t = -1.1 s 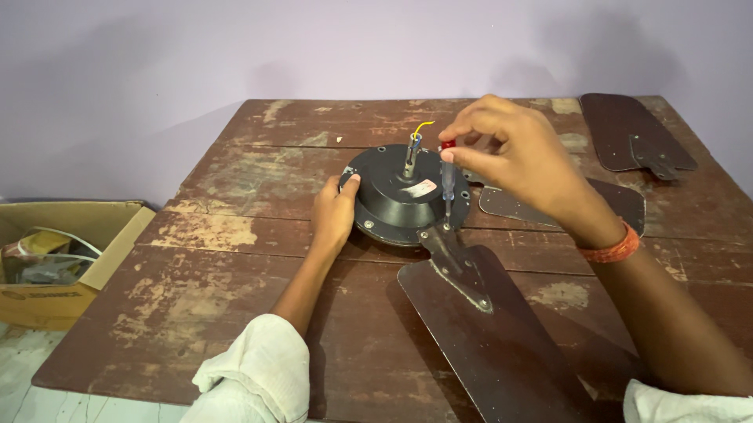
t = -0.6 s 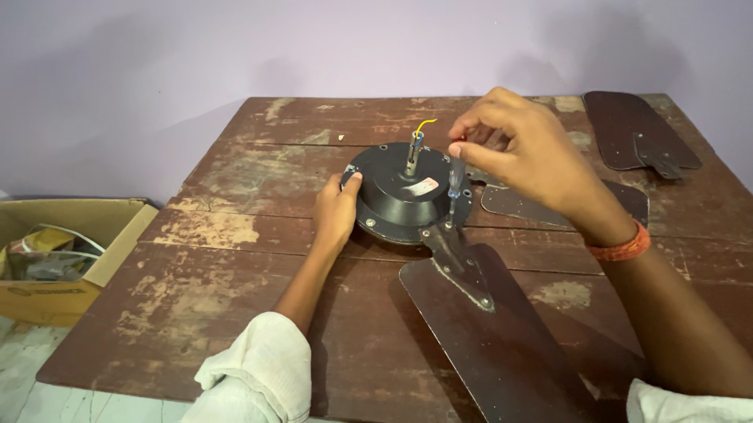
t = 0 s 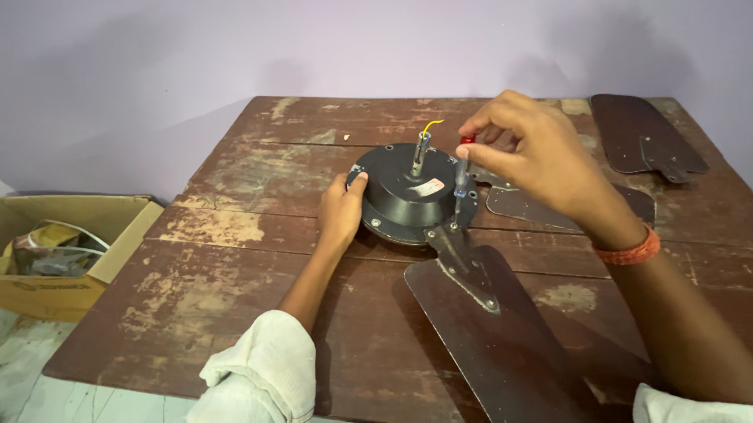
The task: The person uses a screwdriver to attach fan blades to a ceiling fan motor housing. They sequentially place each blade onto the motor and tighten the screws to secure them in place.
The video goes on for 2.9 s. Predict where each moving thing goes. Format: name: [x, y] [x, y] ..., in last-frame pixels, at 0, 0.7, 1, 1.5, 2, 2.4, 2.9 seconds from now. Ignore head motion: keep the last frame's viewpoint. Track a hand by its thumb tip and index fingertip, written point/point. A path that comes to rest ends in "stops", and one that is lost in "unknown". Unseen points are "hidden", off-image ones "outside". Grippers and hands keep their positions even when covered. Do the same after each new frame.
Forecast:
right hand: [466, 152]/[468, 139] [481, 144]/[477, 131] [472, 149]/[473, 136] [479, 146]/[473, 135] [482, 145]/[474, 134] [472, 150]/[479, 138] [473, 150]/[470, 136]

